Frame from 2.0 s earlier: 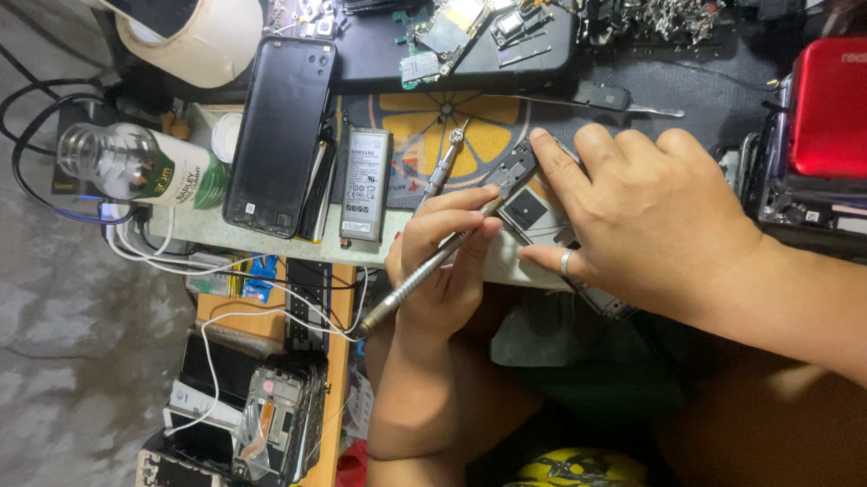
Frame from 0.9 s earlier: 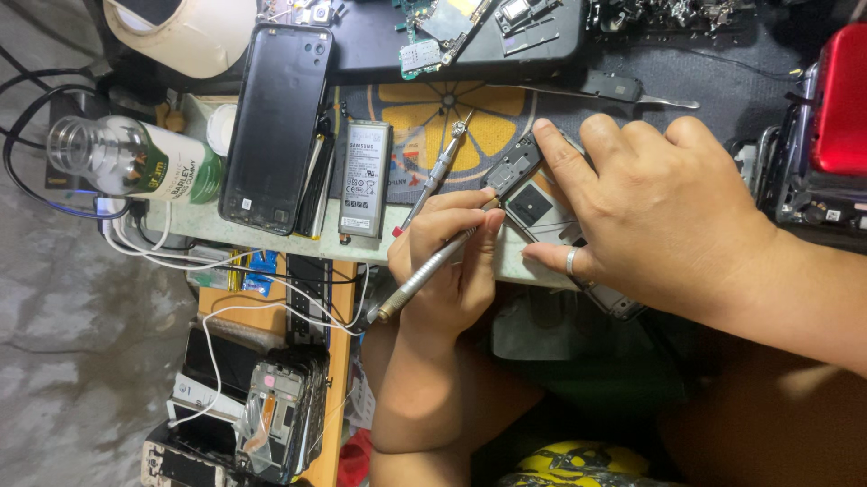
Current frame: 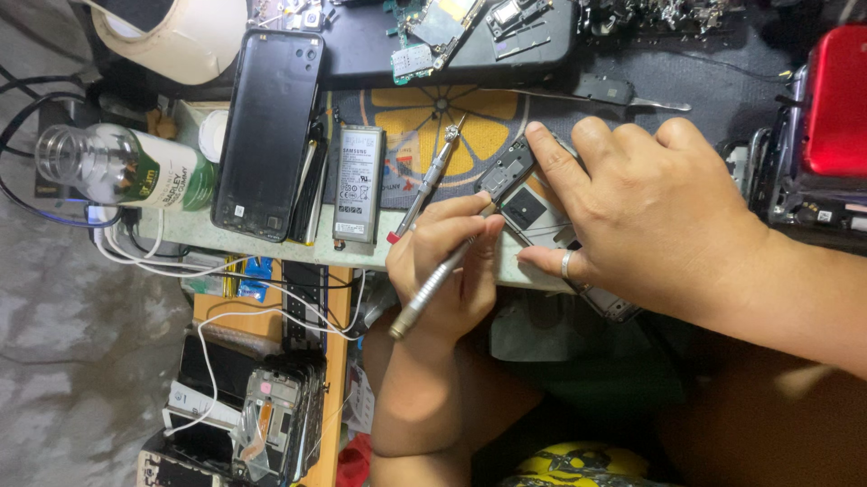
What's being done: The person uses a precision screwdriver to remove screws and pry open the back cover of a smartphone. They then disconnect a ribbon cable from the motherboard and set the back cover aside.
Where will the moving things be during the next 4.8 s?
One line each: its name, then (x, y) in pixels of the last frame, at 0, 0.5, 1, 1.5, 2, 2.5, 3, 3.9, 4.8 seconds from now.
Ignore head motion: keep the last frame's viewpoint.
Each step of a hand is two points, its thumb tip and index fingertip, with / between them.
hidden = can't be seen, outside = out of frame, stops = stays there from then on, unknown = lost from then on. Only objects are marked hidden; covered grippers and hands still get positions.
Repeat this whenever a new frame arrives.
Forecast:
silver precision knife: (439, 273) (457, 258) (476, 297) (495, 304) (502, 307) (503, 301) (499, 292) (430, 279) (460, 270)
opened smartphone frame: (555, 230) (554, 231) (565, 247) (546, 247) (549, 245) (556, 240) (556, 237) (546, 241) (562, 241)
left hand: (503, 217)/(472, 218) (505, 207)/(486, 210) (509, 226)/(500, 230) (520, 238)/(498, 245) (525, 235)/(502, 251) (523, 232)/(503, 250) (506, 234)/(500, 249) (493, 220)/(457, 223) (515, 208)/(491, 209)
right hand: (534, 263)/(547, 127) (535, 264)/(545, 133) (533, 192)/(503, 160) (521, 198)/(494, 156) (519, 193)/(495, 152) (519, 195)/(492, 149) (521, 194)/(490, 147) (536, 176)/(510, 146) (541, 178)/(513, 141)

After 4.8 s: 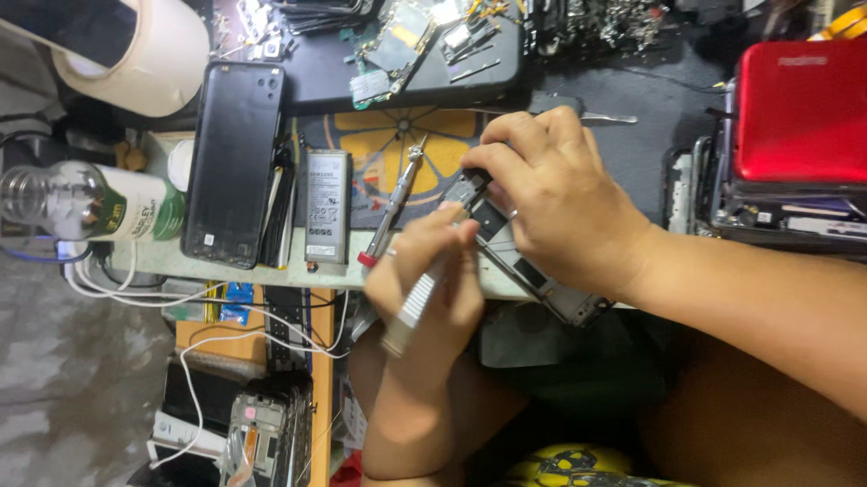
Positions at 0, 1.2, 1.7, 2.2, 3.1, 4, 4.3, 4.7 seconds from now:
silver precision knife: (425, 287) (471, 305) (380, 302) (401, 306) (416, 312) (388, 286) (426, 252) (435, 249)
opened smartphone frame: (526, 252) (518, 256) (514, 254) (515, 251) (520, 251) (522, 234) (532, 231) (533, 232)
left hand: (476, 224)/(452, 226) (482, 239)/(466, 260) (431, 245)/(392, 250) (437, 246)/(418, 251) (441, 249)/(441, 248) (454, 235)/(424, 225) (480, 198)/(456, 196) (486, 195)/(463, 195)
right hand: (502, 192)/(472, 159) (480, 200)/(456, 172) (474, 200)/(453, 173) (474, 196)/(454, 173) (484, 195)/(458, 169) (534, 157)/(491, 106) (535, 157)/(497, 96) (527, 161)/(494, 96)

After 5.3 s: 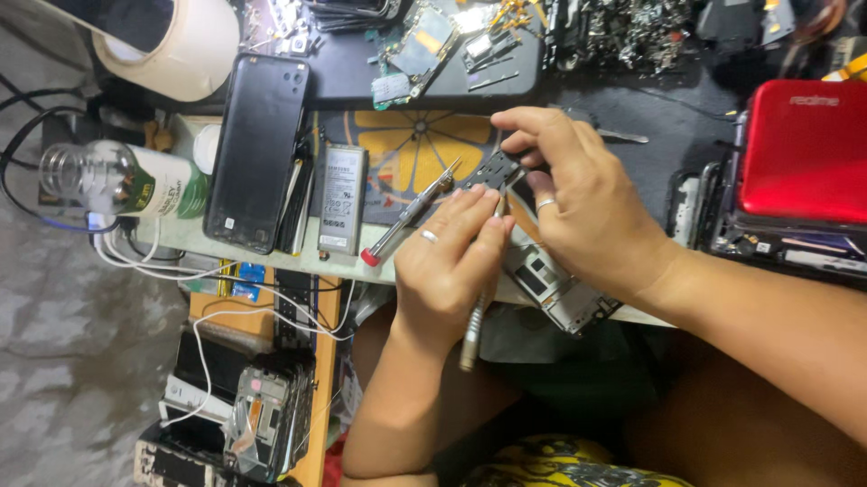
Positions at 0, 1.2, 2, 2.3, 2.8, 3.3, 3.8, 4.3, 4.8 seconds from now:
silver precision knife: (485, 287) (508, 292) (472, 292) (469, 273) (482, 267) (424, 263) (456, 288) (459, 288) (475, 284)
left hand: (511, 220)/(497, 217) (526, 242)/(512, 241) (508, 217)/(494, 224) (482, 202)/(484, 190) (492, 209)/(488, 192) (468, 207)/(454, 197) (490, 227)/(486, 225) (491, 227)/(487, 223) (496, 227)/(496, 222)
right hand: (545, 179)/(506, 117) (532, 189)/(501, 137) (517, 191)/(495, 159) (508, 195)/(492, 156) (503, 199)/(488, 155) (529, 176)/(504, 144) (527, 175)/(507, 127) (530, 171)/(513, 120) (529, 171)/(512, 120)

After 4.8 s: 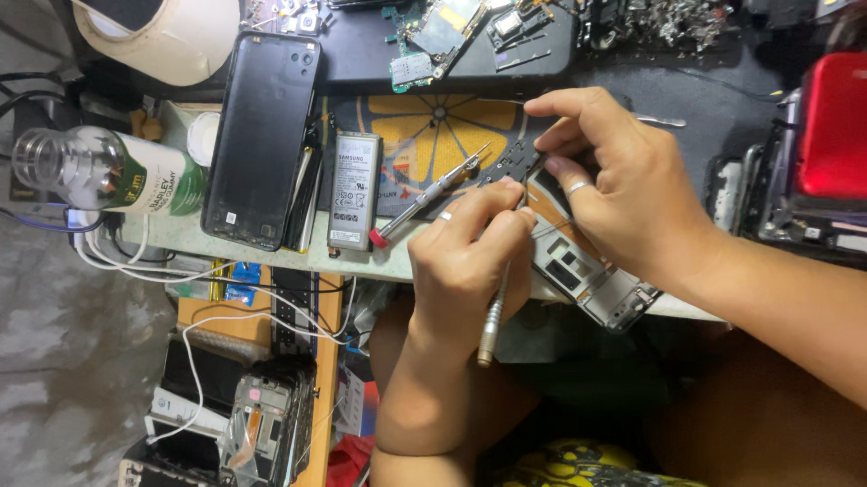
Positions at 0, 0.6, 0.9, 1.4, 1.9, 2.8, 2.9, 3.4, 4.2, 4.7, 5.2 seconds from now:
silver precision knife: (501, 284) (523, 299) (524, 305) (523, 309) (437, 315) (403, 305) (406, 300) (446, 301) (477, 302) (485, 305) (498, 307)
opened smartphone frame: (572, 246) (566, 254) (564, 255) (563, 251) (559, 251) (550, 250) (549, 249) (573, 237) stops
small black speaker cover: (513, 162) (503, 178) (502, 178) (499, 176) (496, 185) (476, 194) (474, 193) (502, 150) (529, 218) (749, 27) hidden
left hand: (521, 222)/(524, 217) (534, 230)/(533, 235) (534, 226)/(534, 233) (529, 227)/(529, 232) (484, 243)/(460, 251) (439, 235)/(413, 240) (438, 228)/(418, 229) (475, 210)/(445, 184) (531, 228)/(497, 200) (536, 228)/(508, 199) (534, 224)/(521, 206)
right hand: (554, 162)/(540, 108) (532, 196)/(509, 147) (527, 192)/(509, 148) (519, 183)/(506, 148) (514, 177)/(508, 150) (497, 189)/(489, 162) (498, 182)/(493, 161) (538, 140)/(552, 151) (561, 200)/(560, 195) (665, 164)/(648, 135) (590, 272)/(585, 240)

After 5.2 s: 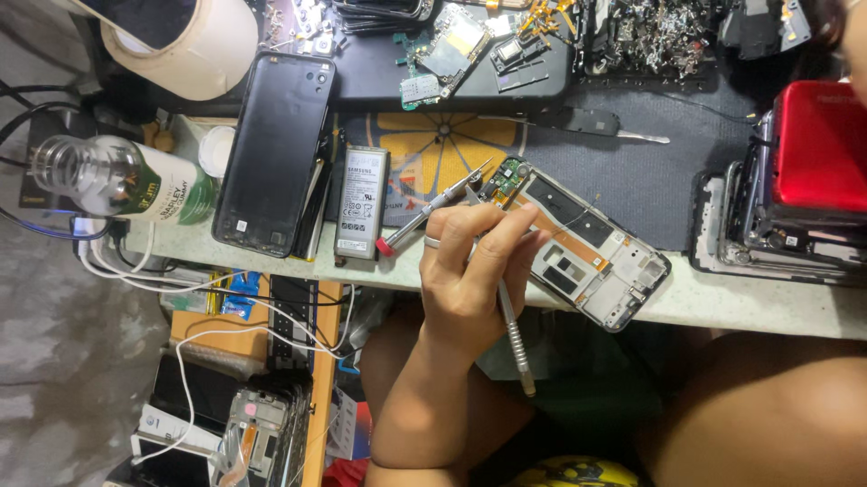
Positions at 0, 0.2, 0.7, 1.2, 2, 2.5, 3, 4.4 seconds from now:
silver precision knife: (507, 303) (506, 304) (504, 304) (450, 310) (437, 305) (437, 311) (427, 310) (397, 306)
opened smartphone frame: (574, 243) (574, 243) (574, 243) (574, 243) (593, 173) (588, 172) (557, 225) (544, 229)
left hand: (540, 226)/(531, 206) (542, 228)/(533, 209) (540, 228)/(531, 212) (471, 221)/(466, 212) (448, 224)/(447, 222) (449, 228)/(445, 227) (440, 230)/(431, 226) (446, 259)/(414, 257)
right hand: (592, 273)/(586, 243) (571, 291)/(569, 260) (613, 223)/(630, 186) (611, 207)/(641, 164) (637, 168)/(607, 141) (631, 162)/(601, 135) (598, 286)/(575, 238) (641, 154)/(650, 100)

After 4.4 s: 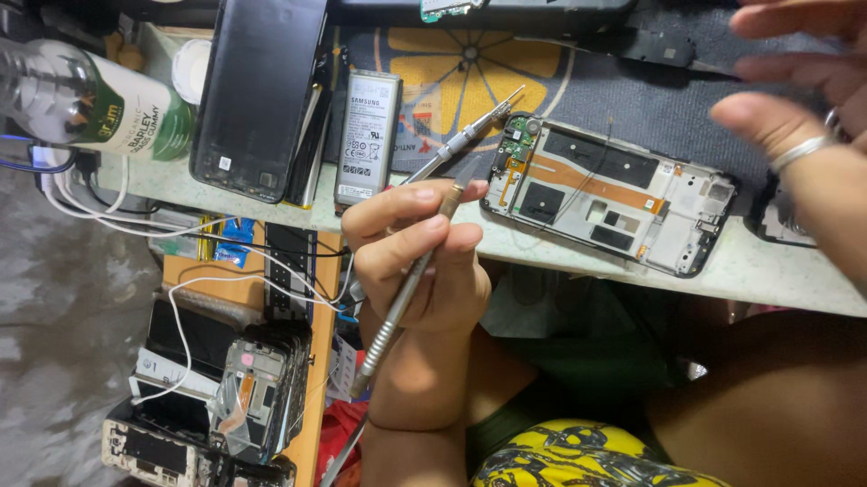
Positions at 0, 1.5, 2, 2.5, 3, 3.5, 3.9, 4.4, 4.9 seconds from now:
silver precision knife: (412, 281) (399, 292) (398, 291) (404, 284) (405, 288) (408, 287) (434, 281) (507, 289) (511, 233)
opened smartphone frame: (608, 195) (598, 198) (595, 198) (594, 194) (592, 195) (594, 204) (594, 168) (612, 169) (612, 167)
left hand: (476, 226)/(435, 222) (456, 245)/(430, 212) (448, 250)/(423, 217) (460, 243)/(436, 211) (456, 243)/(434, 214) (462, 239)/(438, 211) (499, 221)/(474, 203) (586, 246)/(571, 239) (585, 226)/(557, 185)
right hand: (729, 102)/(758, 26) (669, 183)/(605, 131) (637, 178)/(629, 163) (623, 214)/(591, 175) (598, 245)/(591, 217) (627, 279)/(613, 193) (616, 248)/(636, 110) (753, 198)/(753, 139) (694, 212)/(687, 171)

